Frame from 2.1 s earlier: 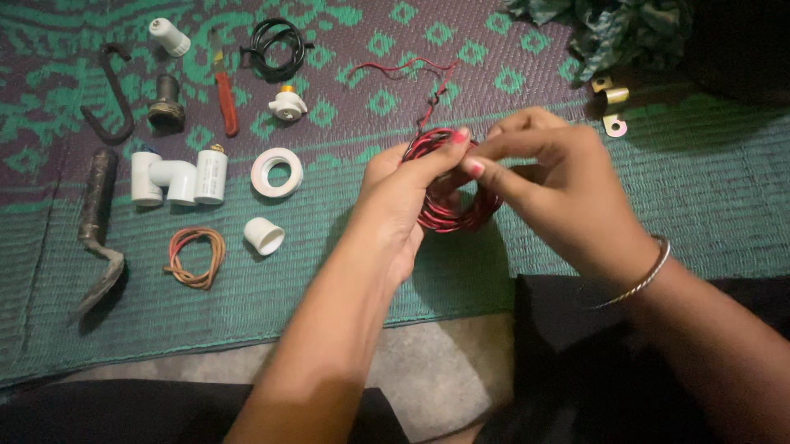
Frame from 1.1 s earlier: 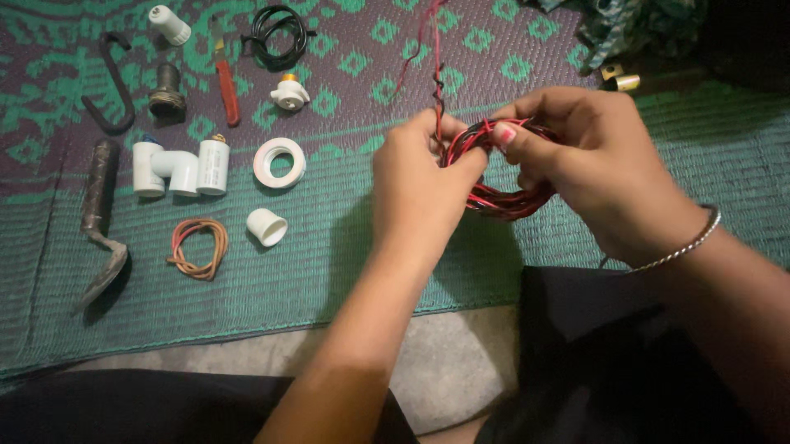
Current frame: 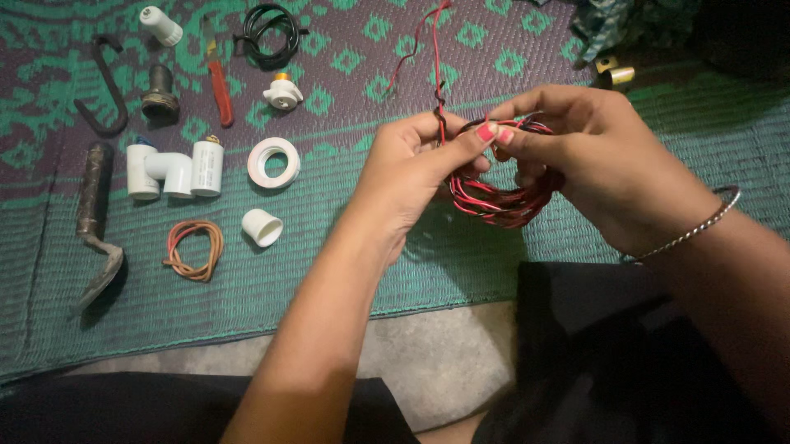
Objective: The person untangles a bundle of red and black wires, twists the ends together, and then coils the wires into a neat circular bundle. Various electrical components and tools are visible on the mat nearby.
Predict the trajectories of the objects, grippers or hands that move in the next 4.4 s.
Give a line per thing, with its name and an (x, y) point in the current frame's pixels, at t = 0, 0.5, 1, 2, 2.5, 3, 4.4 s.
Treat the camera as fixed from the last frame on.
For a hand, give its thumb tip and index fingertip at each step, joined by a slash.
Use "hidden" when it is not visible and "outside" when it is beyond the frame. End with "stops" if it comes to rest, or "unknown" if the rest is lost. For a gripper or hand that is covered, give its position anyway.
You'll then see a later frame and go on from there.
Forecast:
coil of red and black wire: (504, 173) (498, 165) (490, 180) (479, 175) (482, 188) (487, 188) (517, 178)
left hand: (484, 130)/(485, 141) (471, 109)/(478, 116) (476, 117)/(472, 124) (464, 118)/(476, 137) (469, 131)/(463, 137) (461, 142)/(465, 153) (420, 85)/(438, 110)
right hand: (505, 139)/(495, 125) (507, 126)/(485, 105) (485, 152)/(481, 124) (489, 149)/(499, 98) (481, 150)/(481, 140) (484, 166)/(482, 135) (511, 142)/(501, 133)

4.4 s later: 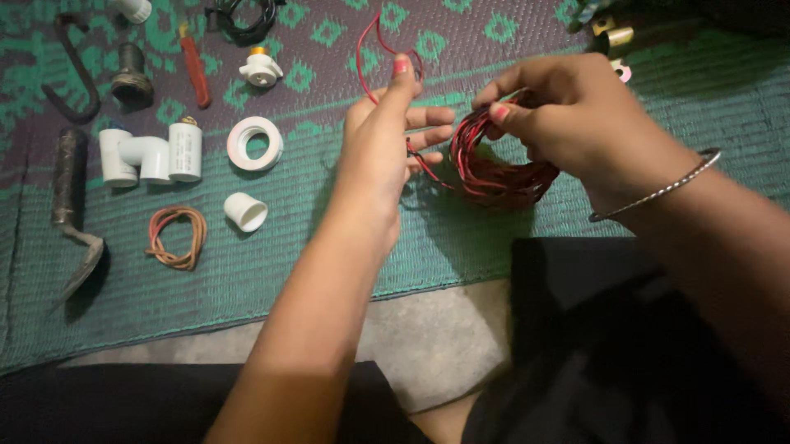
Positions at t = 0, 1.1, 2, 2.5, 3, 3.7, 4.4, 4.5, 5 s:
coil of red and black wire: (504, 154) (549, 71) (514, 95) (508, 102) (514, 100) (493, 122) (512, 114) (520, 110) (582, 42)
left hand: (403, 63)/(423, 90) (524, 151)/(486, 186) (467, 111)/(478, 119) (462, 151)/(458, 152) (479, 123)/(488, 120) (476, 122)/(475, 99) (472, 64)/(462, 40) (468, 64)/(473, 51) (470, 110)/(461, 110)
right hand: (497, 118)/(487, 110) (577, 29)/(558, 12) (537, 41)/(508, 38) (523, 48)/(495, 44) (527, 46)/(502, 44) (498, 79)/(479, 69) (524, 66)/(509, 82) (531, 66)/(515, 78) outside

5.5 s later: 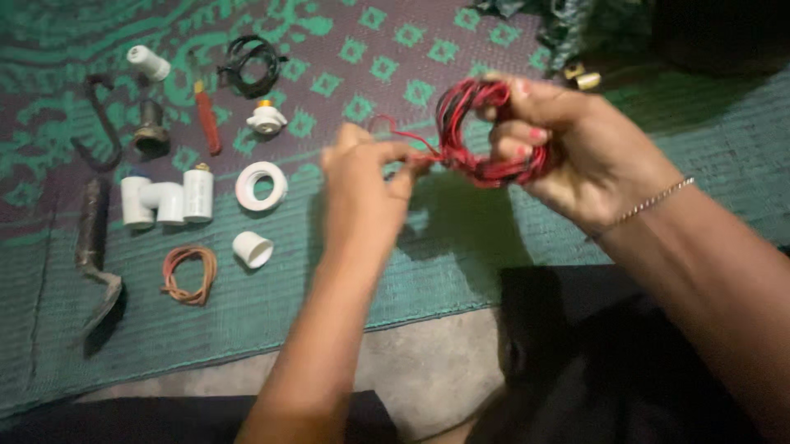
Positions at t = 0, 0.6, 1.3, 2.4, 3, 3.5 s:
coil of red and black wire: (491, 133) (463, 194) (459, 181) (467, 172) (470, 174) (455, 196)
left hand: (423, 160)/(409, 154) (418, 122)/(452, 128) (456, 162)/(465, 158) (449, 152)/(435, 131) (418, 129)/(420, 138) (397, 141)/(412, 146)
right hand: (516, 85)/(493, 83) (466, 158)/(444, 163) (464, 137)/(450, 137) (469, 137)/(466, 142) (470, 140)/(459, 142) (440, 158)/(422, 171)

